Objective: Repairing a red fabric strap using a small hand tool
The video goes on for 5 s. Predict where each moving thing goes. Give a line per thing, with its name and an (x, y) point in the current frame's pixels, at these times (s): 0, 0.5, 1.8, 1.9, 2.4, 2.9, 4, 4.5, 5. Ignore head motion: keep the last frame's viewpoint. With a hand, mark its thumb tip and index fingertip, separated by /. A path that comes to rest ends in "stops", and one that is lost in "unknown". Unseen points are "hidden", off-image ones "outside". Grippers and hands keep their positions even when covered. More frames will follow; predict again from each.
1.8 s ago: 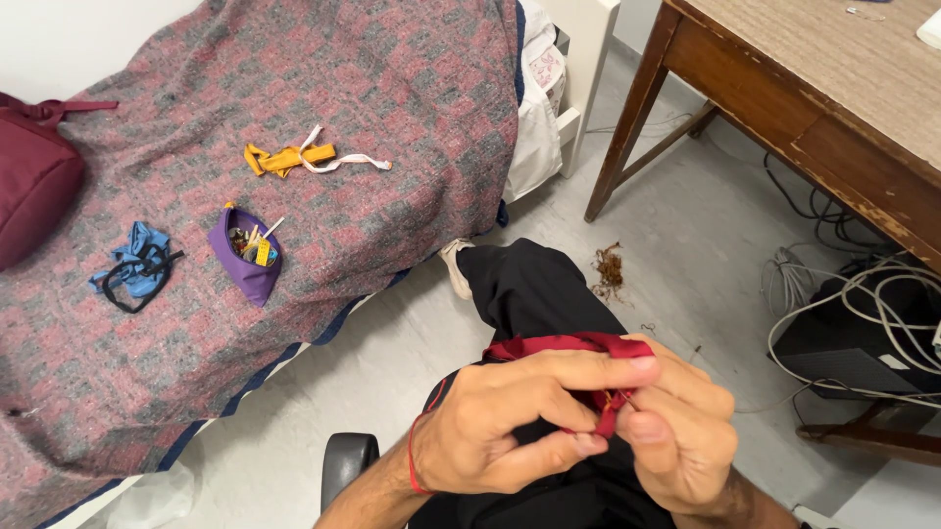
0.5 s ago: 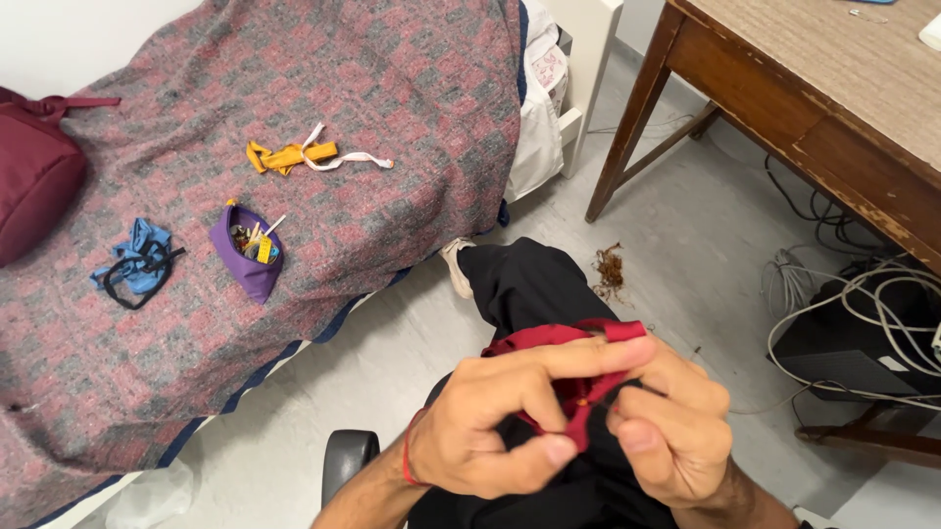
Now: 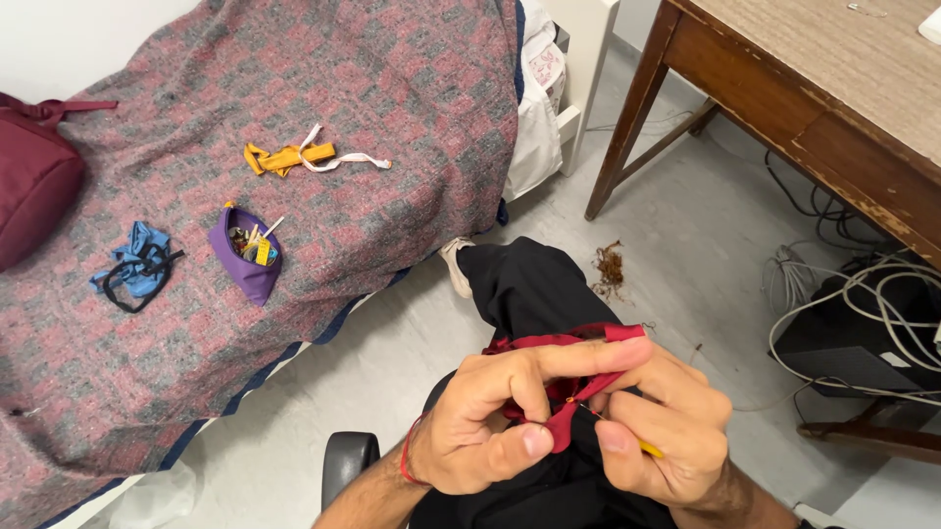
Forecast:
red fabric strap: (568, 391) (567, 350) (519, 359) (515, 367) (497, 364) (499, 370) (461, 453) (458, 451) (476, 446)
yellow-handled seam ripper: (638, 442) hidden (571, 316) (569, 320) (570, 338) (577, 341) hidden outside hidden
left hand: (547, 428)/(527, 432) (589, 453)/(569, 453) (509, 358)/(498, 363) (504, 360)/(502, 370) (516, 394)/(500, 393) (507, 401)/(507, 399) (483, 525)/(486, 516) outside/(488, 522) (503, 516)/(508, 513)
right hand: (609, 423)/(615, 429) (610, 423)/(594, 403) (503, 341)/(554, 341) (508, 347)/(536, 338) (514, 373)/(560, 359) (522, 375)/(564, 361) outside outside/(528, 523) outside/(514, 518)

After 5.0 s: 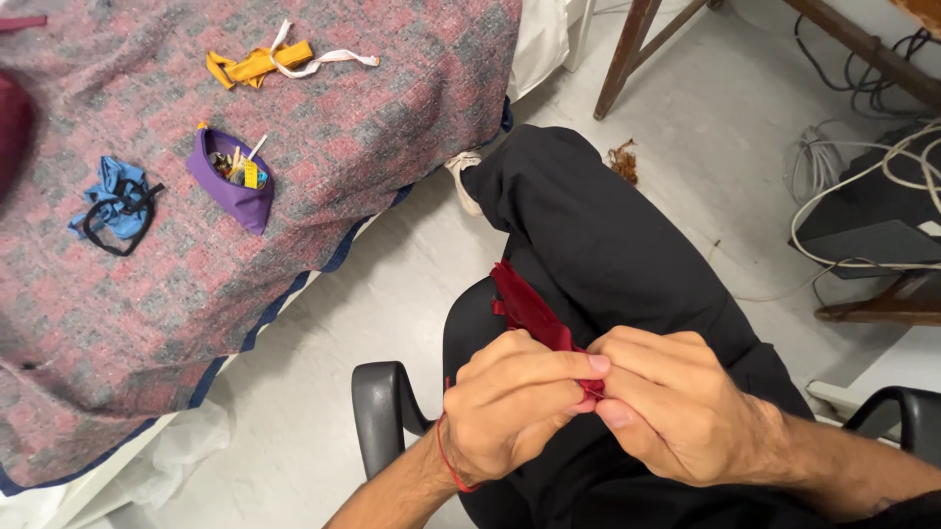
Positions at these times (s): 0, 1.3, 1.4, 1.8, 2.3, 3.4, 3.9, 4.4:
red fabric strap: (544, 326) (587, 309) (588, 313) (583, 331) (561, 318) (565, 324) (564, 336) (575, 315)
yellow-handled seam ripper: hidden (702, 239) (690, 247) (688, 252) (627, 387) (610, 378) (684, 290) (703, 239)
left hand: (585, 394)/(591, 391) (583, 350)/(582, 349) (580, 353)/(578, 354) (591, 372)/(594, 360) (570, 378)/(562, 371) (593, 390)/(590, 381) (581, 369)/(587, 366) (574, 346)/(575, 343)
right hand: (612, 409)/(595, 397) (633, 321)/(697, 283) (625, 329)/(687, 291) (611, 327)/(678, 292) (633, 402)/(628, 396) (611, 390)/(629, 395) (647, 376)/(635, 331) (628, 325)/(697, 281)

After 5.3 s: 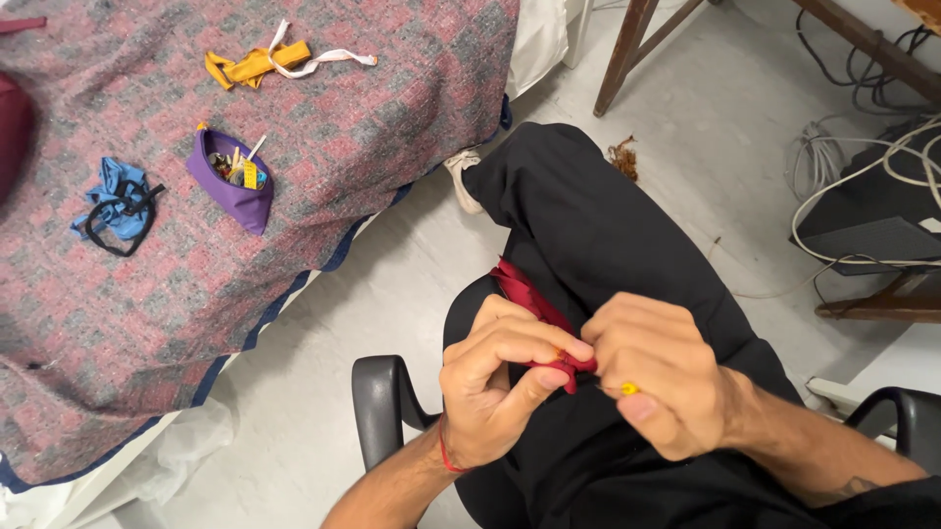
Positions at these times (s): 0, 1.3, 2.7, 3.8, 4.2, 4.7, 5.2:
red fabric strap: (547, 317) (546, 312) (542, 314) (551, 334) (555, 313) (575, 313) (548, 339)
yellow-handled seam ripper: (626, 388) (642, 404) (632, 408) (676, 277) (687, 286) (710, 259) (640, 335)
left hand: (562, 370)/(557, 367) (580, 381)/(571, 372) (573, 375)/(573, 370) (582, 373)/(585, 368) (597, 351)/(583, 341) (588, 347)/(587, 341) (560, 343)/(562, 343)
right hand: (634, 398)/(620, 397) (620, 405)/(635, 403) (609, 407)/(631, 401) (598, 354)/(654, 321) (601, 337)/(680, 321) (624, 333)/(698, 301) (658, 362)/(643, 358)

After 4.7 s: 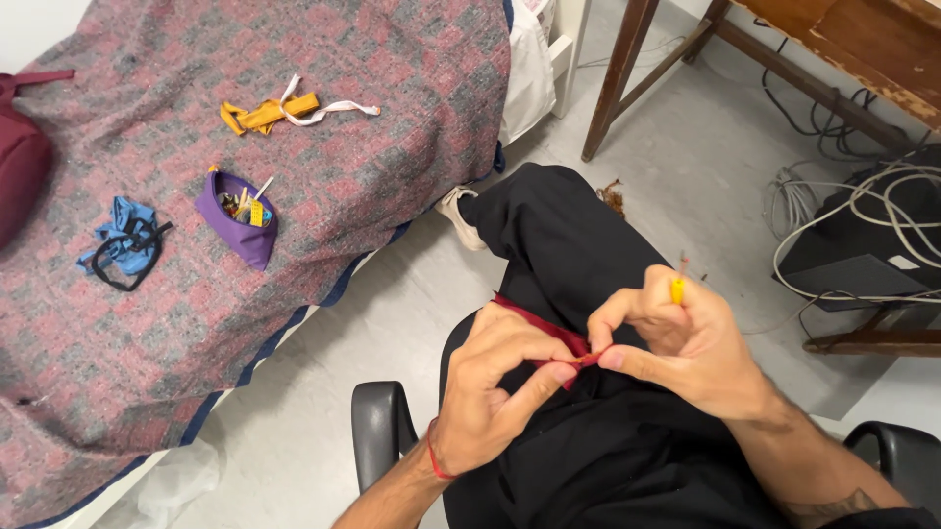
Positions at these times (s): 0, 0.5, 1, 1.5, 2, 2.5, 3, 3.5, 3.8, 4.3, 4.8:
red fabric strap: (560, 338) (535, 361) (516, 338) (521, 337) (546, 357) (562, 342) (555, 351) (527, 331) stops
yellow-handled seam ripper: (678, 288) (617, 356) (607, 409) (601, 403) (630, 334) (699, 309) (661, 304) (616, 410) (614, 409) (611, 407) (600, 401)
left hand: (571, 368)/(571, 364) (545, 364)/(548, 365) (554, 373)/(546, 372) (559, 382)/(565, 382) (559, 377)/(559, 374) (567, 370)/(564, 365) (584, 383)/(572, 378) (564, 380)/(550, 378) stops
right hand: (605, 357)/(670, 326) (632, 378)/(623, 379) (595, 406)/(618, 410) (592, 405)/(595, 407) (629, 341)/(615, 365) (607, 361)/(691, 345) (587, 358)/(646, 345) (603, 414)/(621, 412) (594, 405)/(617, 409) (595, 407)/(610, 405) (594, 404)/(607, 407)

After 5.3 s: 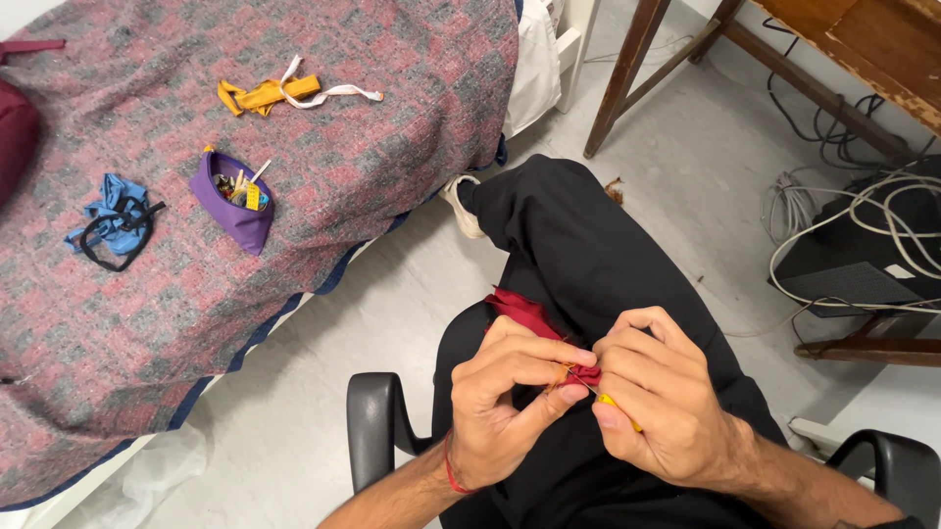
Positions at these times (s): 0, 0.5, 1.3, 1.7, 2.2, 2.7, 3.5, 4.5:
red fabric strap: (535, 325) (534, 327) (557, 337) (567, 334) (552, 343) (541, 344) (543, 344) (539, 330)
yellow-handled seam ripper: (610, 403) (601, 387) (669, 307) (691, 286) (662, 302) (623, 407) (626, 404) (600, 392)
left hand: (581, 387)/(570, 386) (579, 386)/(579, 386) (569, 369)/(571, 366) (564, 354)/(565, 355) (585, 380)/(574, 380) (573, 380)/(558, 377) (577, 380)/(562, 378) (579, 387)/(575, 385)
right hand: (596, 407)/(613, 404) (597, 400)/(600, 400) (587, 376)/(654, 340) (614, 339)/(681, 320) (594, 353)/(652, 335) (607, 404)/(633, 409) (601, 395)/(629, 406) (597, 405)/(606, 410)

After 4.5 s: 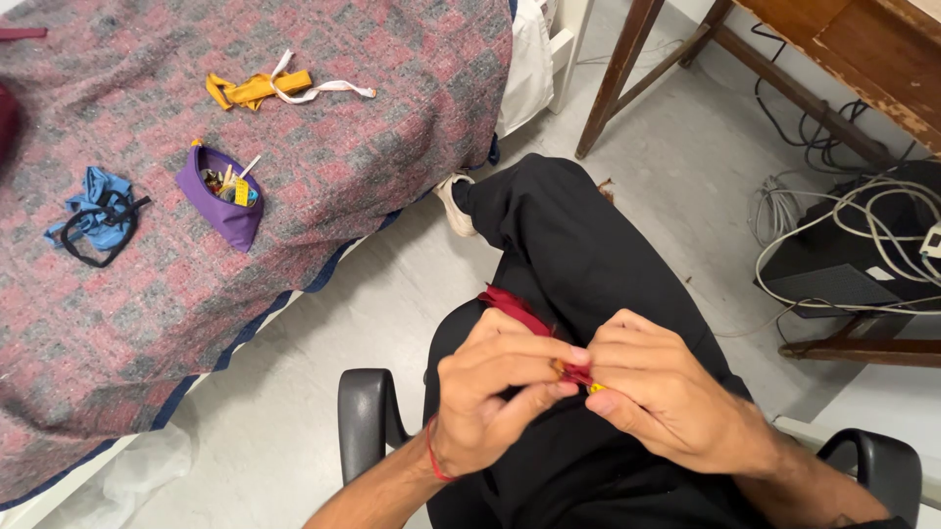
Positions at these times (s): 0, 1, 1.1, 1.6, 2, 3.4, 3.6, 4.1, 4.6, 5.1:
red fabric strap: (535, 326) (539, 353) (539, 350) (544, 352) (538, 349) (531, 333) (529, 334) (529, 334) (524, 321) (534, 300)
yellow-handled seam ripper: (595, 388) (725, 299) (711, 284) (701, 311) (633, 327) (698, 72) (697, 62) (702, 50) (591, 245) (645, 259)
orange thread scrap: (559, 366) (605, 362) (612, 358) (601, 337) (571, 349) hidden (665, 91) hidden hidden hidden
left hand: (575, 383)/(571, 381) (584, 378)/(575, 380) (586, 381)/(570, 387) (573, 364)/(564, 381) (553, 348)/(554, 359) (528, 328)/(527, 342) (530, 331)/(530, 342) (540, 335)/(538, 340) (531, 322)/(537, 320) (584, 384)/(575, 345)
right hand: (593, 401)/(601, 406) (618, 346)/(694, 337) (623, 333)/(684, 323) (613, 312)/(669, 331) (581, 343)/(633, 346) (667, 113)/(694, 97) (686, 111)/(694, 86) (682, 52)/(705, 80) (560, 362)/(581, 277) (571, 295)/(624, 279)

